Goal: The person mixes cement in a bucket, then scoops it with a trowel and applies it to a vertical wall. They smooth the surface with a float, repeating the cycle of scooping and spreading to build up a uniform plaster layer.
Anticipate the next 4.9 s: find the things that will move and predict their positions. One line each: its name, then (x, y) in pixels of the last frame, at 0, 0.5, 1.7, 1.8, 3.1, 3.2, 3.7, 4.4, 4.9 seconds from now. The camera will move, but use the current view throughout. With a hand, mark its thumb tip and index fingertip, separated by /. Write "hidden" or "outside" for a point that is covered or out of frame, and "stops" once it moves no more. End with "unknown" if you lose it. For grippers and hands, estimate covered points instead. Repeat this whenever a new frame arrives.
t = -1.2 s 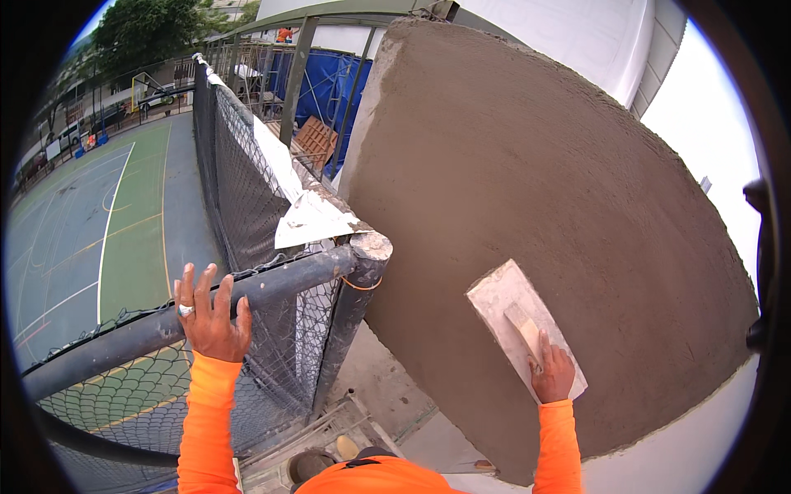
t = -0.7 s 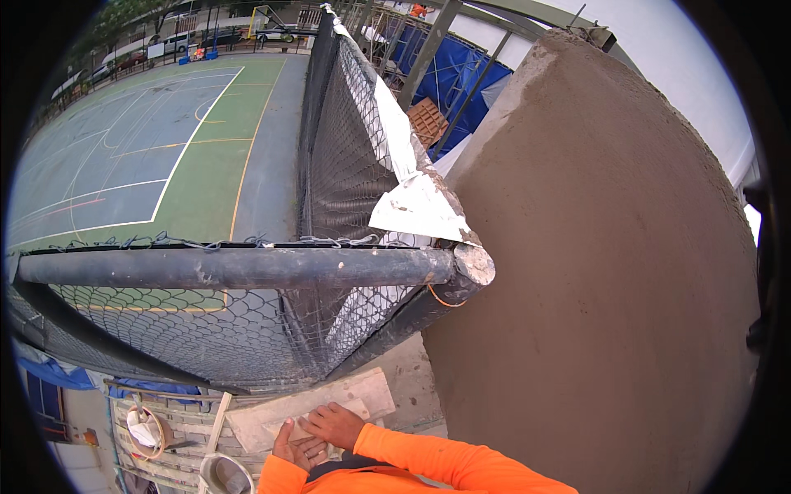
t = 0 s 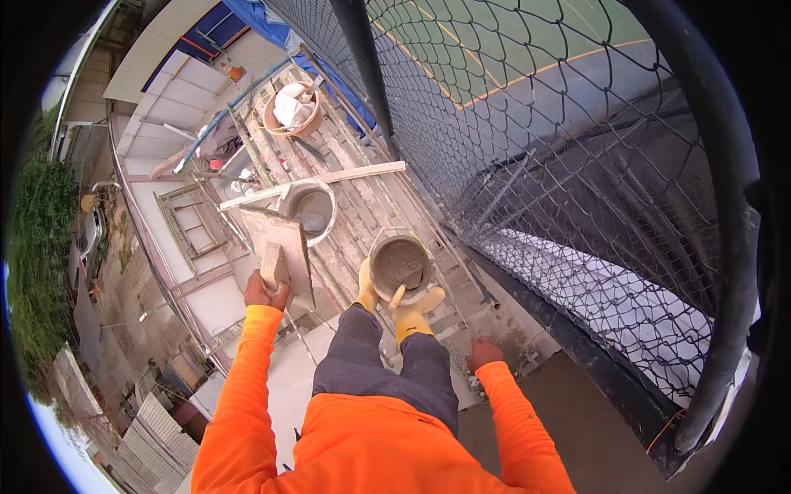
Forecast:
rectangular wooden plastering float: (276, 253) (314, 209) (313, 216) stops
cement bucket with yellow handle: (400, 266) (400, 266) (408, 266) (408, 266) (470, 298) (472, 291) (477, 290) (468, 282) (428, 232)
steel trowel with wooden handle: (407, 282) (407, 282) (403, 282) (401, 283) (479, 327) (495, 341) (514, 324) (505, 337) hidden
left hand: (283, 283)/(269, 274) (303, 226)/(294, 216) (380, 285)/(379, 274) (377, 285)/(377, 274) (415, 305)/(422, 285) (417, 295)/(423, 275) (427, 294)/(428, 280) (416, 281)/(420, 266) (389, 220)/(394, 204)
right hand: (466, 357)/(473, 343) (405, 312)/(415, 303) (412, 320)/(417, 307) (412, 321)/(416, 308) (483, 372)/(501, 364) (495, 390)/(514, 383) (501, 363)/(511, 356) (496, 387)/(515, 379) unknown

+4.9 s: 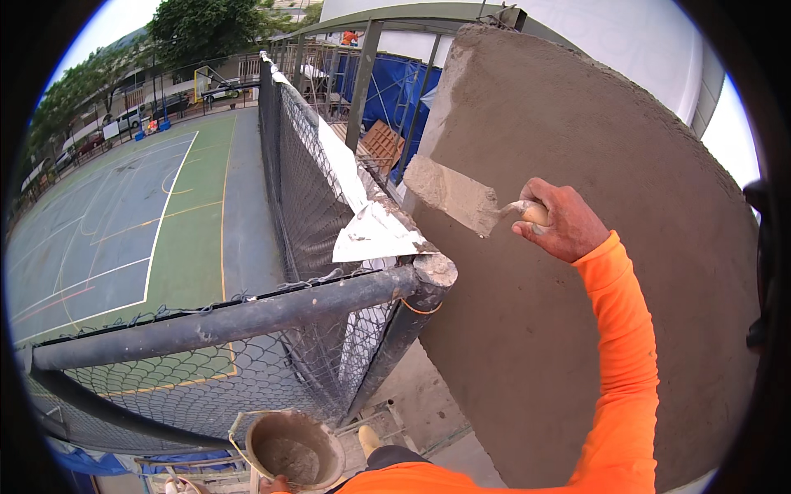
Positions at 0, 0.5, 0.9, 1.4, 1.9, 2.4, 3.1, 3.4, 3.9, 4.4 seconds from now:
cement bucket with yellow handle: (294, 453) (292, 431) (294, 435) (297, 442) (298, 446) (307, 452) (309, 445) (310, 443) (312, 439) (309, 447)
steel trowel with wooden handle: (463, 200) (390, 58) (473, 48) (333, 235) (309, 432) (306, 424) (421, 34) (471, 53) (378, 188) (342, 443)
left hand: (277, 476)/(268, 469) (276, 453)/(266, 449) (282, 453)/(272, 449) (290, 476)/(280, 472) (299, 484)/(289, 477) (300, 487)/(290, 479) (290, 453)/(281, 447) (295, 451)/(286, 445) (306, 473)/(297, 466) (305, 488)/(296, 481)
right hand: (516, 231)/(529, 210) (421, 78)/(427, 84) (475, 58)/(478, 63) (415, 257)/(406, 235) (345, 429)/(337, 423) (359, 417)/(357, 401) (450, 58)/(451, 65) (475, 71)/(474, 75) (433, 215)/(436, 199) (377, 433)/(369, 419)

